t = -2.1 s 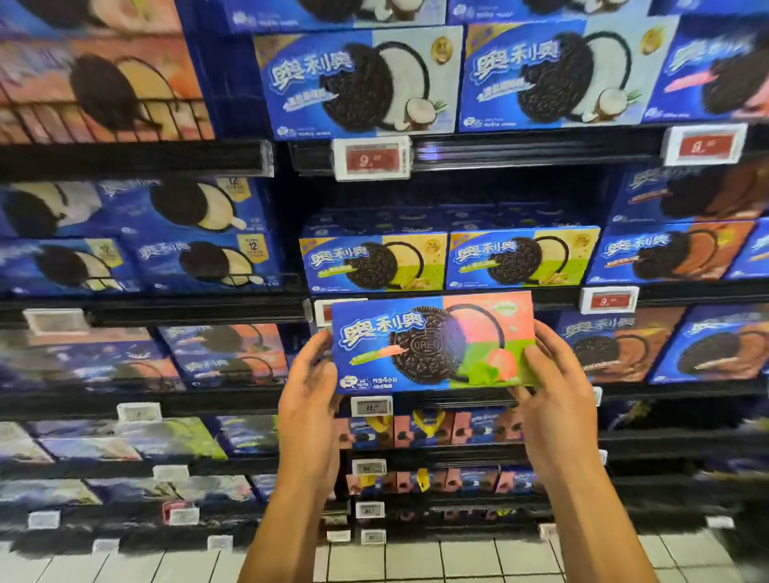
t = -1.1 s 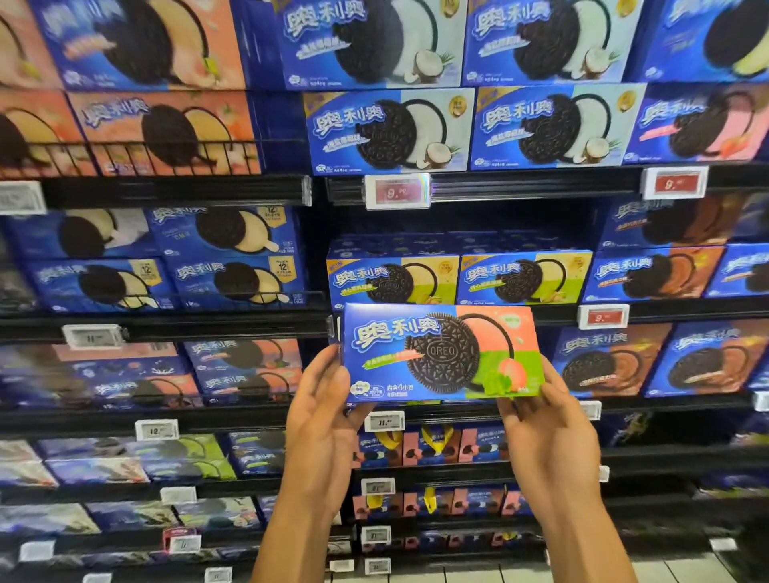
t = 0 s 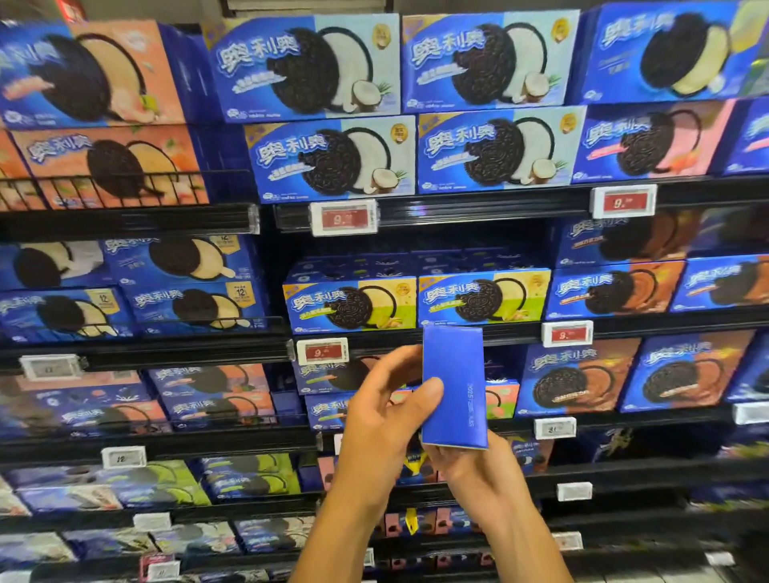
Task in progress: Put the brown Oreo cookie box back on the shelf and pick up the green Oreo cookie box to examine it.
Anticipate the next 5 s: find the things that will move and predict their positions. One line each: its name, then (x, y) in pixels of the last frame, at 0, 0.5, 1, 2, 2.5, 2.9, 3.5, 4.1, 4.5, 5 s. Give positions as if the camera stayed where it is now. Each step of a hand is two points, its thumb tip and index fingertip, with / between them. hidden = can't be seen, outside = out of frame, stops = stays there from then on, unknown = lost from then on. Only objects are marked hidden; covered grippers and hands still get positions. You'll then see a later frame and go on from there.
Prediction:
blue, pink and green Oreo box: (454, 387) (507, 377) (533, 369) (568, 375) (574, 380) (586, 374) (618, 365) (559, 365) (572, 360) (564, 365)
left hand: (443, 390)/(438, 353) (524, 371)/(512, 339) (465, 349)/(461, 323) (487, 380)/(472, 358) (496, 380)/(470, 344) (496, 374)/(491, 348) (653, 388)/(601, 346) (474, 375)/(501, 344) (468, 385)/(470, 352) (456, 394)/(456, 357)
right hand: (454, 411)/(439, 398) (513, 410)/(494, 396) (606, 395)/(588, 387) (671, 389)/(660, 360) (677, 397)/(646, 369) (688, 392)/(662, 377) (641, 407)/(621, 358) (666, 390)/(663, 351) (695, 389)/(672, 347) (683, 392)/(657, 353)

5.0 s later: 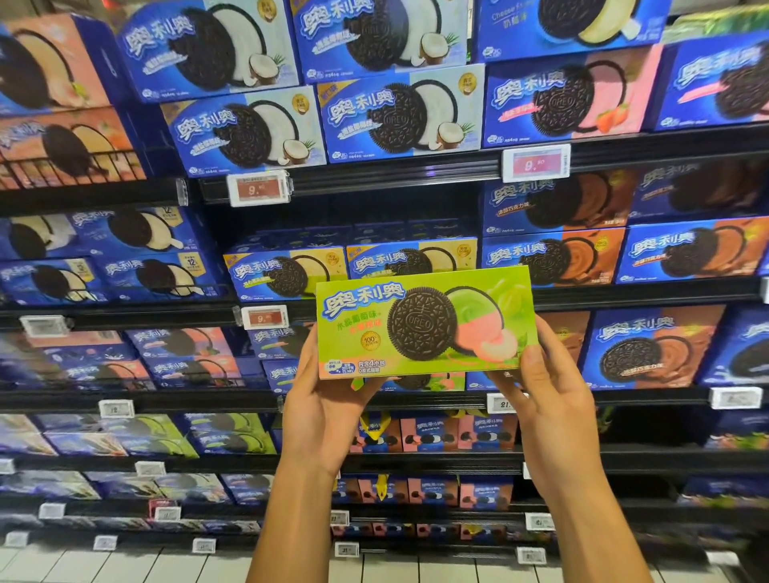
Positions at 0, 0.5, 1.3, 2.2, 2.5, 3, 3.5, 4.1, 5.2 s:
blue, pink and green Oreo box: (427, 322) (431, 326) (427, 330) (432, 339) (429, 339) (414, 337) (422, 328) (417, 338) (434, 358)
left hand: (325, 347)/(334, 314) (324, 343)/(337, 315) (326, 353)/(342, 328) (361, 378)/(378, 367) (360, 373)/(379, 364) (341, 346)/(359, 333) (336, 346)/(326, 322) (432, 361)/(388, 302) (320, 352)/(344, 340)
right hand: (528, 348)/(524, 313) (530, 359)/(512, 332) (527, 358)/(521, 331) (449, 375)/(492, 305) (445, 387)/(486, 309) (442, 412)/(477, 324) (503, 368)/(502, 332) (452, 348)/(457, 315) (553, 363)/(505, 334)

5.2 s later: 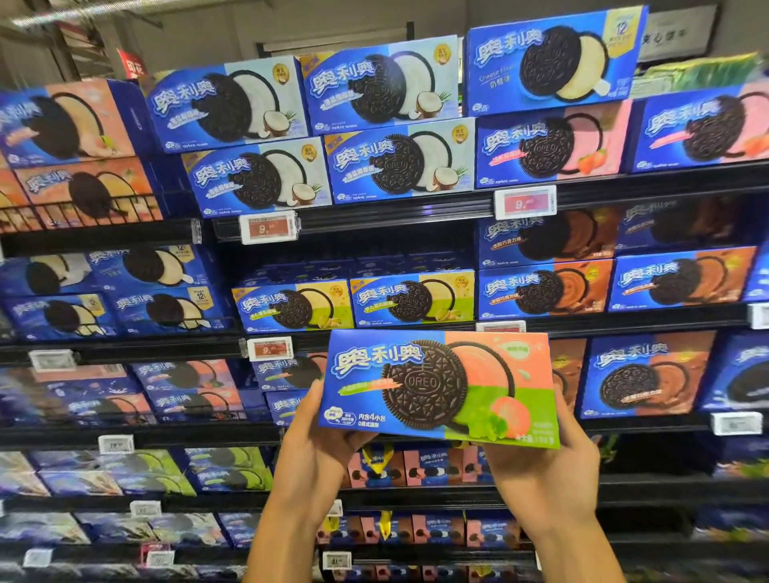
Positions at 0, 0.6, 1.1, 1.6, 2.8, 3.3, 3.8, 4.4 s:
blue, pink and green Oreo box: (437, 387) (420, 360) (423, 366) (430, 367) (439, 378) (442, 377) (431, 385) (431, 389)
left hand: (329, 383)/(351, 371) (326, 381)/(335, 355) (326, 383)/(334, 354) (340, 380)/(362, 350) (437, 405)/(430, 363) (426, 403)/(426, 365) (341, 393)/(372, 374) (337, 405)/(340, 377)
right hand: (550, 390)/(504, 363) (544, 378)/(520, 348) (530, 384)/(512, 356) (532, 388)/(507, 366) (481, 414)/(478, 398) (491, 412)/(490, 396) (530, 401)/(515, 380) (528, 406)/(517, 372)

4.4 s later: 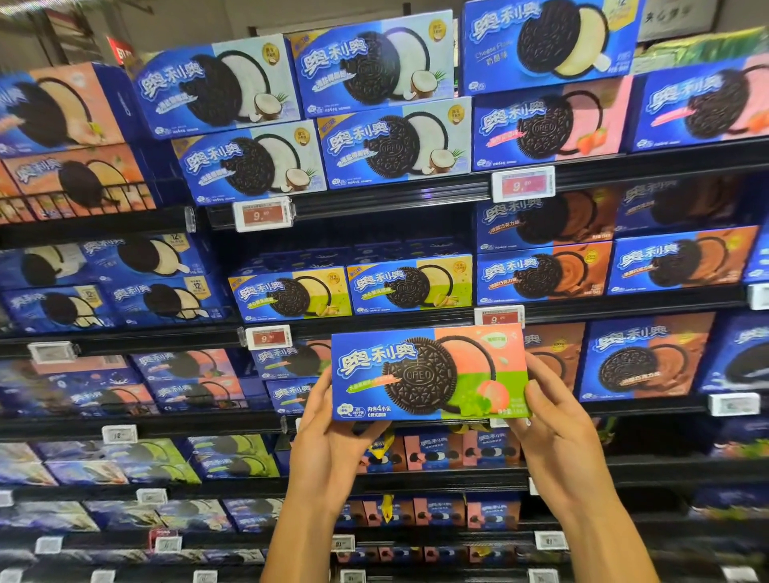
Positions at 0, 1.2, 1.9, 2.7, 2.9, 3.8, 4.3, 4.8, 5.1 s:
blue, pink and green Oreo box: (429, 373) (421, 371) (426, 370) (451, 370) (446, 377) (460, 372) (444, 374) (401, 373) (388, 372)
left hand: (335, 390)/(338, 363) (358, 403)/(362, 382) (339, 397)/(341, 365) (478, 427)/(443, 341) (408, 382)/(412, 349) (355, 382)/(355, 368) (409, 375)/(421, 348) (325, 371)/(357, 351) (300, 378)/(332, 354)
right hand: (526, 387)/(515, 355) (494, 389)/(482, 344) (521, 378)/(498, 353) (473, 367)/(456, 349) (509, 373)/(471, 360) (554, 367)/(507, 346) (489, 364)/(456, 350) (461, 376)/(463, 338) (486, 379)/(488, 343)

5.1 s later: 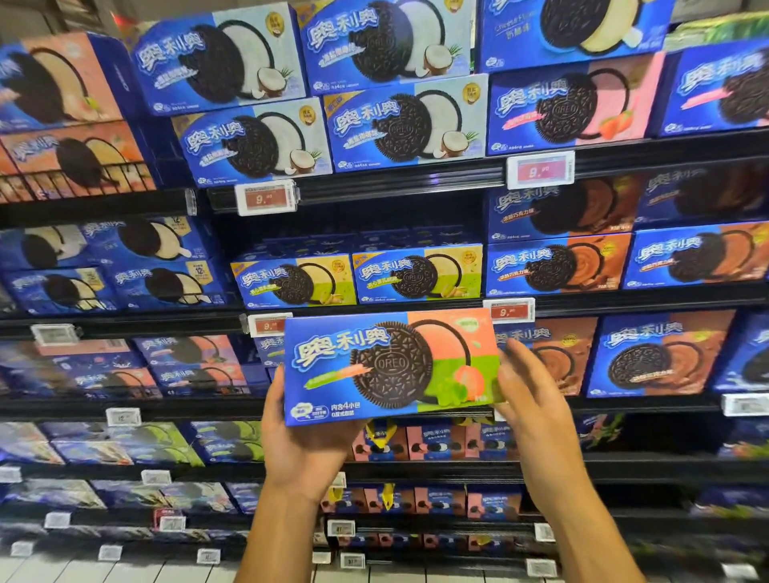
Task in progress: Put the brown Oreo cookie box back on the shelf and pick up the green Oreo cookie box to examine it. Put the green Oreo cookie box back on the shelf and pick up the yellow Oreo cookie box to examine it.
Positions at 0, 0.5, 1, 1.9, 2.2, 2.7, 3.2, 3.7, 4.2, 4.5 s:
blue, pink and green Oreo box: (393, 365) (424, 405) (427, 373) (418, 355) (420, 354) (435, 350) stops
blue, yellow and green Oreo box: (293, 281) (293, 281) (293, 281) (293, 281) (293, 281) (293, 281) (293, 281) (289, 280) (269, 259) (262, 262)
left hand: (301, 369)/(335, 345) (336, 404)/(342, 390) (368, 357)/(368, 347) (373, 345)/(358, 332) (376, 349)/(357, 335) (362, 360)/(349, 338) (241, 295)/(236, 278) (245, 270)/(228, 261) (213, 269)/(204, 244) (214, 273)/(193, 238)
right hand: (496, 376)/(498, 337) (482, 425)/(489, 392) (472, 378)/(471, 354) (462, 347)/(473, 339) (457, 349)/(475, 342) (443, 358)/(452, 344) (345, 297)/(335, 282) (341, 284)/(351, 255) (327, 271)/(334, 240) (325, 270)/(344, 224)

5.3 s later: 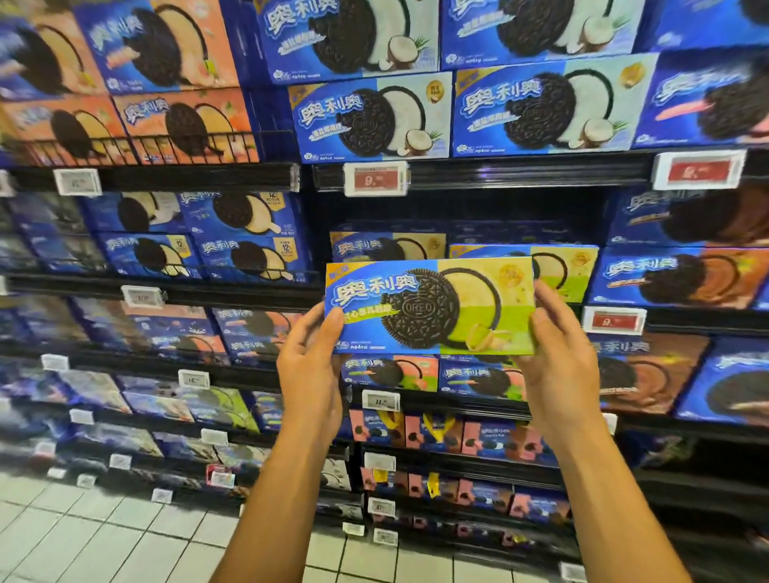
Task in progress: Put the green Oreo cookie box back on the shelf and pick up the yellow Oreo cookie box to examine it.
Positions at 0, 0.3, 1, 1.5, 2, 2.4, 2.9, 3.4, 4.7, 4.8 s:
blue, yellow and green Oreo box: (429, 307) (470, 333) (504, 360) (512, 383) (529, 385) (519, 367) (511, 353) (542, 339) (497, 355) (498, 355)
left hand: (338, 318)/(337, 304) (354, 347)/(362, 322) (434, 390)/(417, 341) (535, 431)/(484, 352) (534, 428)/(498, 354) (415, 380)/(416, 342) (418, 368)/(403, 333) (455, 346)/(441, 318) (395, 347)/(439, 329) (398, 348)/(439, 331)
right hand: (537, 310)/(528, 286) (587, 342)/(564, 316) (595, 401)/(562, 383) (535, 428)/(504, 414) (549, 422)/(521, 405) (595, 406)/(591, 379) (623, 396)/(591, 373) (646, 384)/(607, 359) (635, 390)/(604, 350) (636, 391)/(607, 352)

